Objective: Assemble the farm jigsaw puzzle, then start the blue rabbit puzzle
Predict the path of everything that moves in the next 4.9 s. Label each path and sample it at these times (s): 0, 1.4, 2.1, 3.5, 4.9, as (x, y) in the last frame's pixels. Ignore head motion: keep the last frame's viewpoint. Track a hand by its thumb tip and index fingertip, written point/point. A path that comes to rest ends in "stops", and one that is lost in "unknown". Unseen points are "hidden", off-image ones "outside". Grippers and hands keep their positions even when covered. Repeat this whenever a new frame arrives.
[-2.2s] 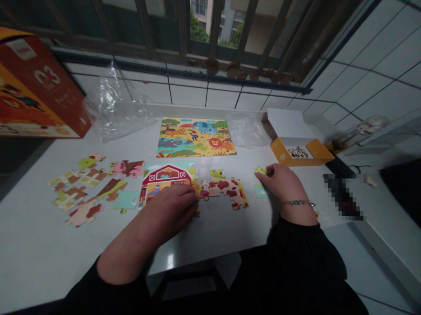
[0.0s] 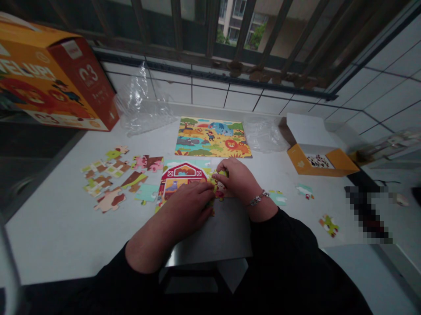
right hand: (214, 175)/(219, 174) (224, 174)/(218, 176) (334, 178)/(328, 174) (285, 205)/(280, 191) (305, 188)/(306, 183)

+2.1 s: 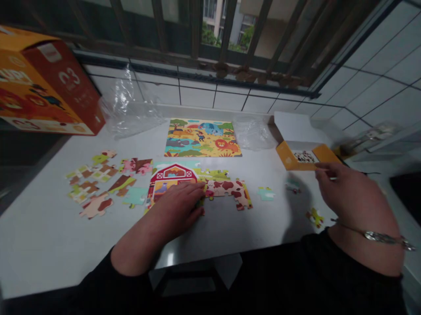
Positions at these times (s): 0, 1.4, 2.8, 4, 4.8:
green puzzle piece with sheep: (315, 217) hidden hidden (304, 214) (278, 201)
right hand: (317, 173)/(313, 170) (275, 201)/(270, 188) (293, 184)/(295, 179) (306, 208)/(309, 211) (280, 202)/(276, 189)

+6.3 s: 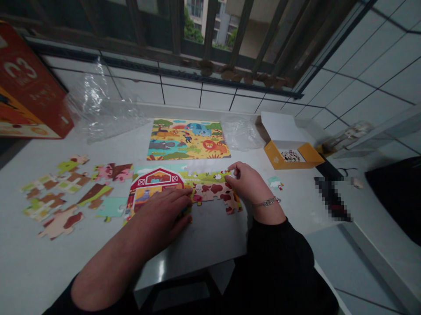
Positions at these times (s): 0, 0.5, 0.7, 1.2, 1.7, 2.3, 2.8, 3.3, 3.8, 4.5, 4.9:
green puzzle piece with sheep: (224, 176) (227, 184) stops
light blue puzzle piece with red tractor: (276, 183) (275, 182) (275, 182) (270, 174) (229, 172) (226, 175) stops
partly assembled farm puzzle: (184, 190) (184, 190) (184, 190) (187, 198) (186, 199) (186, 199) (186, 199) (186, 199) (188, 195) stops
left hand: (185, 215)/(191, 207) (185, 215)/(192, 205) (185, 215)/(191, 207) (185, 217)/(195, 206) (187, 218)/(197, 209) (188, 228)/(196, 207) (185, 237)/(196, 207) (180, 243)/(196, 206) (182, 233)/(200, 203) stops
right hand: (229, 177)/(230, 171) (259, 172)/(260, 168) (275, 184)/(283, 180) (271, 175)/(276, 178) (230, 175)/(230, 168) (228, 178)/(226, 172) (228, 180)/(226, 172) (254, 171)/(253, 170) (254, 191)/(259, 185) (260, 198)/(259, 188) (260, 195)/(259, 188)

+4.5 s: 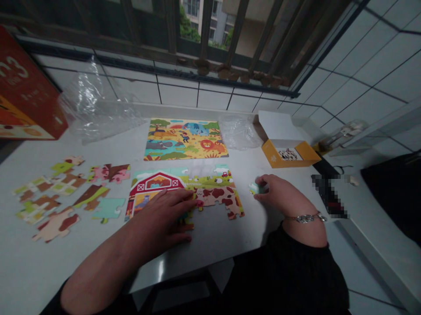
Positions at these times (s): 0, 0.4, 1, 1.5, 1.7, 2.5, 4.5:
light blue cloud puzzle piece: (258, 188) (257, 187) (194, 166) (194, 170) stops
light blue sky puzzle piece: (109, 209) (109, 209) (109, 209) (109, 209) (109, 209) (109, 209) (210, 170)
left hand: (183, 231)/(199, 203) (183, 234)/(198, 204) (185, 238)/(199, 205) (186, 239)/(199, 206) (187, 240)/(199, 207) (188, 238)/(199, 206) (169, 203)/(173, 209)
right hand: (258, 197)/(257, 187) (258, 194)/(257, 187) (197, 166)/(195, 160) (195, 170)/(191, 167) (195, 171)/(193, 168) (194, 176)/(194, 170) (208, 165)/(208, 164)

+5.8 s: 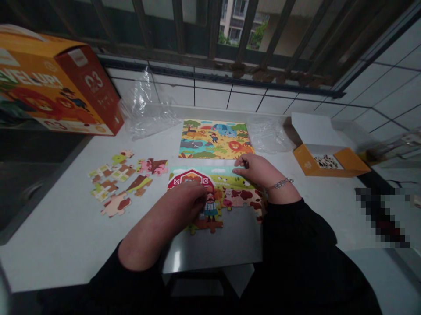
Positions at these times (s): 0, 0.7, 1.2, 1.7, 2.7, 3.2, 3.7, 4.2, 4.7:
brown and green puzzle piece: (139, 186) (141, 182) (146, 183) (168, 174) (183, 191) stops
puzzle piece with white fence: (100, 173) (100, 173) (100, 173) (100, 173) (102, 174) (98, 177) (121, 168) (224, 194) (265, 198)
left hand: (201, 199)/(204, 206) (143, 183)/(137, 182) (149, 185)/(143, 184) (169, 179)/(159, 180) (117, 174)/(103, 175) (110, 179)/(99, 175) (124, 167)/(123, 169) (221, 198)/(209, 197) (220, 222)/(224, 200)
right hand: (235, 171)/(237, 168) (235, 171)/(237, 168) (235, 171)/(236, 168) (235, 167)/(238, 168) (232, 166)/(234, 169) (231, 166)/(234, 169) (231, 165)/(233, 168) (237, 199)/(234, 194) (264, 190)/(260, 190)

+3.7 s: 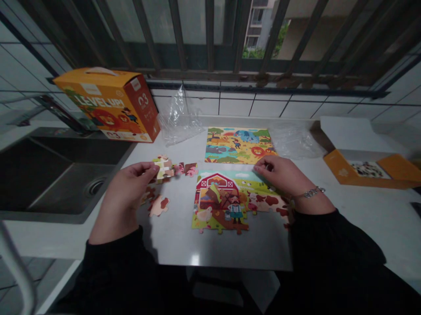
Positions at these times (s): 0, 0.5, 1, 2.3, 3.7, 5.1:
puzzle piece with white fence: (163, 168) (254, 195) (295, 202) (275, 210) (258, 208) (278, 206)
left hand: (165, 167)/(163, 169) (250, 199)/(237, 198) (246, 224)/(249, 203) (241, 216)/(243, 196) (240, 217)/(244, 208) (214, 194)/(211, 186)
right hand: (256, 168)/(258, 172) (265, 201)/(261, 197) (293, 195)/(287, 195) (277, 218)/(269, 202) (261, 215)/(256, 218) (283, 212)/(276, 204)

